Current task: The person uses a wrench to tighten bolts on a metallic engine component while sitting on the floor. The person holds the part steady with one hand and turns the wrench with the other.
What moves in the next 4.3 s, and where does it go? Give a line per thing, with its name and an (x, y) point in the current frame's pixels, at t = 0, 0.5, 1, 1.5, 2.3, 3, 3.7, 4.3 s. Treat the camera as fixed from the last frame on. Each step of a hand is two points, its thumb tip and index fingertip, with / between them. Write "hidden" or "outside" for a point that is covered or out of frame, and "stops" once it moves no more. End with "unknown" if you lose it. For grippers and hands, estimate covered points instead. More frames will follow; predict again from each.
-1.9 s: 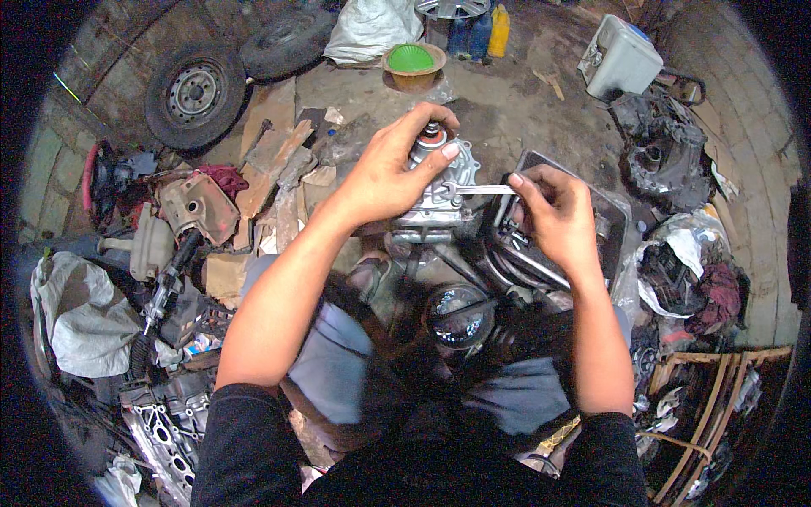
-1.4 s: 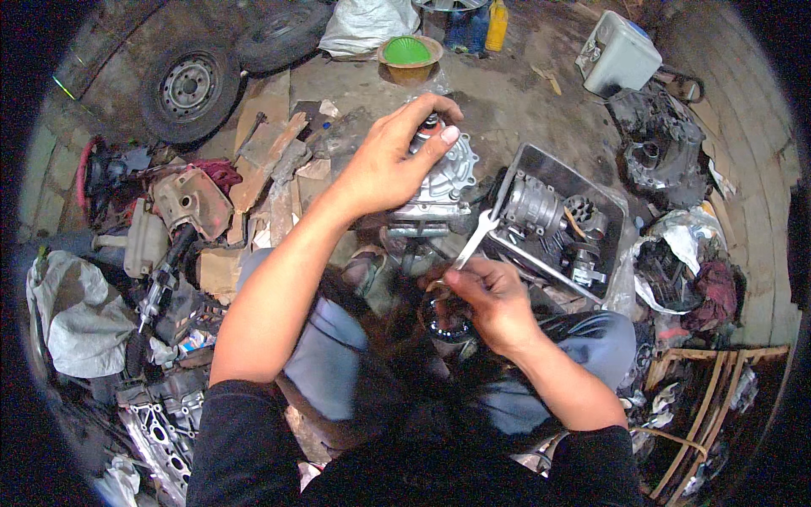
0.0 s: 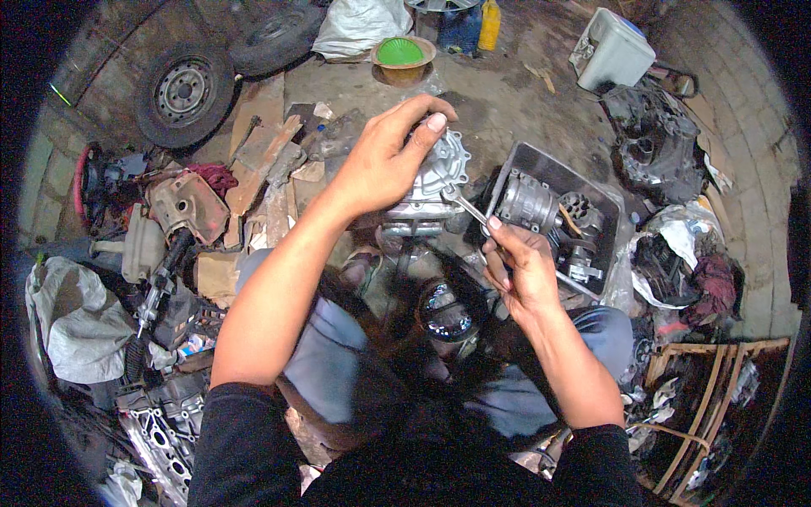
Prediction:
silver open-ended wrench: (479, 218) (479, 163) (506, 191) (423, 241) (417, 219) (490, 202) (507, 160) (479, 224)
right hand: (494, 221)/(490, 247) (488, 140)/(488, 169) (521, 207)/(499, 207) (409, 262)/(407, 268) (410, 228)/(395, 234) (500, 196)/(505, 211) (516, 140)/(510, 151) (476, 244)/(460, 242)

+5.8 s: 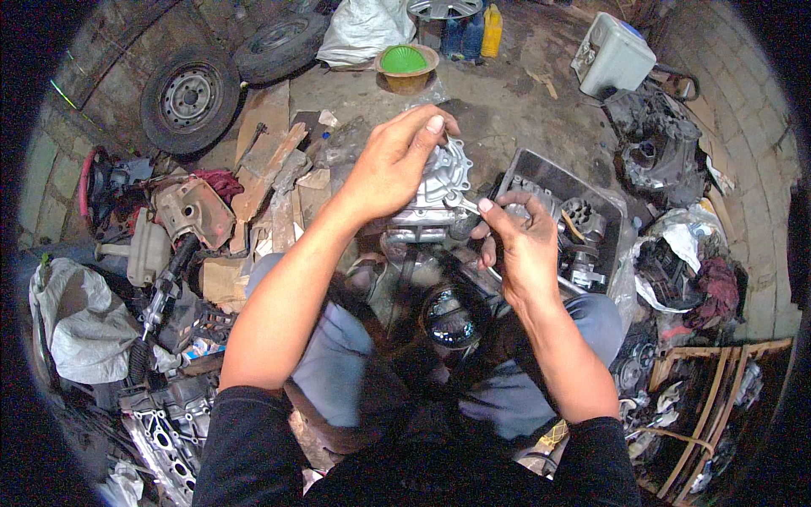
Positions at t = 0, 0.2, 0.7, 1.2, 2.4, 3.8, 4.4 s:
silver open-ended wrench: (488, 212) (488, 199) (460, 165) (483, 153) (496, 201) (489, 195) (456, 163)
right hand: (484, 202)/(496, 197) (485, 183)/(508, 177) (457, 146)/(485, 136) (480, 131)/(506, 122) (520, 187)/(525, 189) (501, 175)/(501, 174) (456, 135)/(471, 126)

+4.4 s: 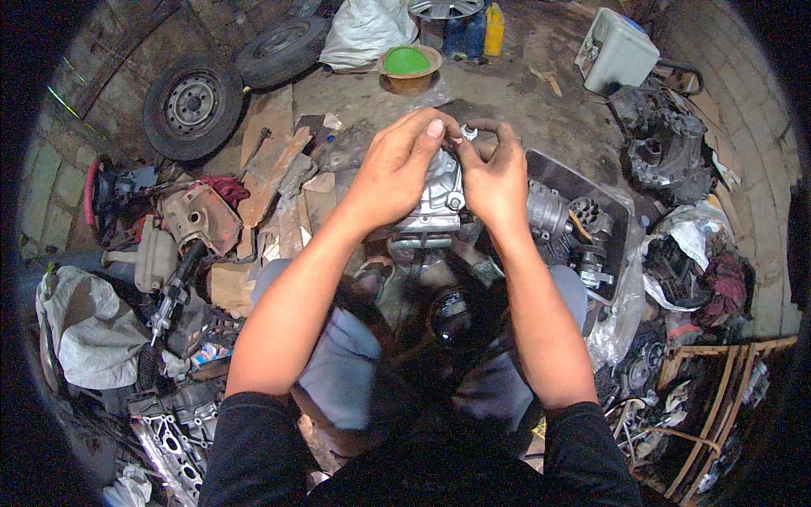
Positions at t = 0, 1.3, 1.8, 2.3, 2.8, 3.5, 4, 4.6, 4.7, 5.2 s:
silver open-ended wrench: (461, 166) (500, 208) (495, 195) (472, 172) (503, 147) (532, 181) (448, 247) (438, 241) (447, 244) (495, 220)
right hand: (461, 138)/(476, 128) (526, 193)/(517, 190) (515, 175)/(501, 170) (470, 142)/(476, 121) (517, 121)/(514, 125) (545, 191)/(531, 188) (436, 272)/(435, 264) (427, 251)/(424, 241) (440, 252)/(442, 236) (504, 218)/(508, 220)

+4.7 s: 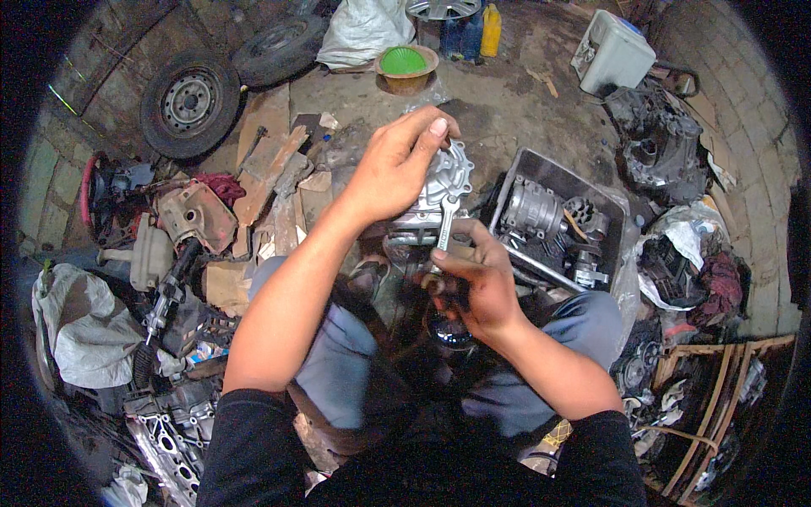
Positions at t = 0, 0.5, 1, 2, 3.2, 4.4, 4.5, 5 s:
silver open-ended wrench: (444, 241) (491, 218) (481, 178) (486, 154) (449, 257) (429, 232) (429, 232) (421, 226)
left hand: (444, 120)/(449, 136) (446, 118)/(451, 135) (446, 120)/(451, 136) (431, 111)/(441, 104) (444, 113)/(451, 128) stops
right hand: (436, 249)/(438, 233) (500, 216)/(504, 218) (486, 159)/(492, 153) (485, 134)/(506, 124) (431, 274)/(421, 273) (420, 239)/(396, 242) (418, 238)/(394, 241) (403, 232)/(384, 236)

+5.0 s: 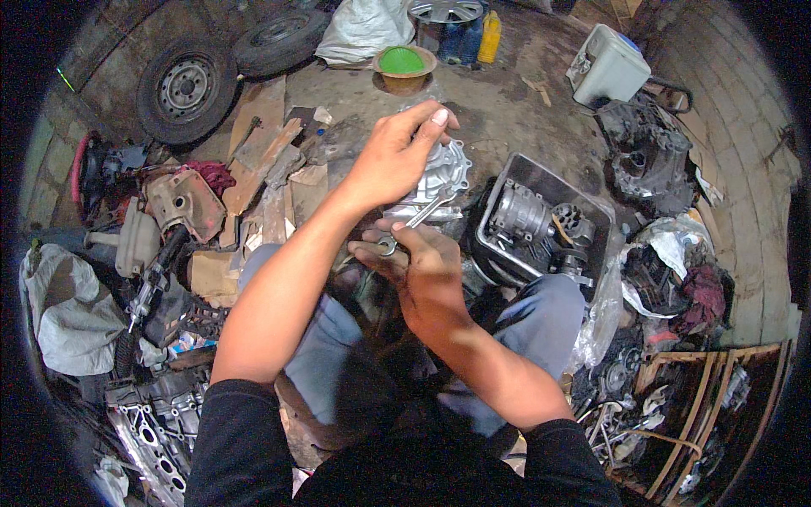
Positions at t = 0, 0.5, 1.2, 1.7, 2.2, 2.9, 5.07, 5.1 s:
silver open-ended wrench: (418, 219) (426, 229) (488, 204) (481, 171) (520, 188) (435, 236) (486, 171) (484, 169)
right hand: (401, 224)/(381, 227) (407, 244)/(398, 244) (501, 202)/(503, 200) (491, 151)/(489, 147) (548, 187)/(531, 195) (415, 289)/(422, 243) (500, 154)/(512, 139) (495, 152)/(507, 136)

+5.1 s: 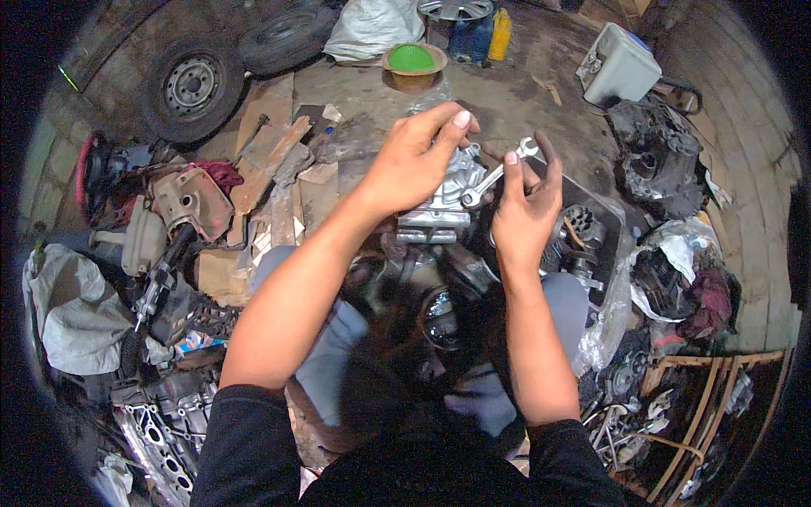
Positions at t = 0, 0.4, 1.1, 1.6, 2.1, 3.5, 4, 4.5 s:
silver open-ended wrench: (498, 172) (507, 179) (470, 242) (464, 243) (460, 242) (515, 228) (509, 209) (497, 183)
left hand: (465, 114)/(469, 131) (463, 115)/(468, 130) (463, 116)/(466, 127) (462, 114)/(466, 133) (461, 113)/(465, 131) (465, 119)/(462, 132) (465, 162)/(472, 149) (462, 137)/(475, 128)
right hand: (510, 156)/(522, 139) (525, 159)/(528, 150) (468, 275)/(471, 262) (453, 291)/(444, 274) (449, 289)/(437, 271) (515, 250)/(520, 241) (527, 207)/(530, 191) (515, 163)/(516, 140)

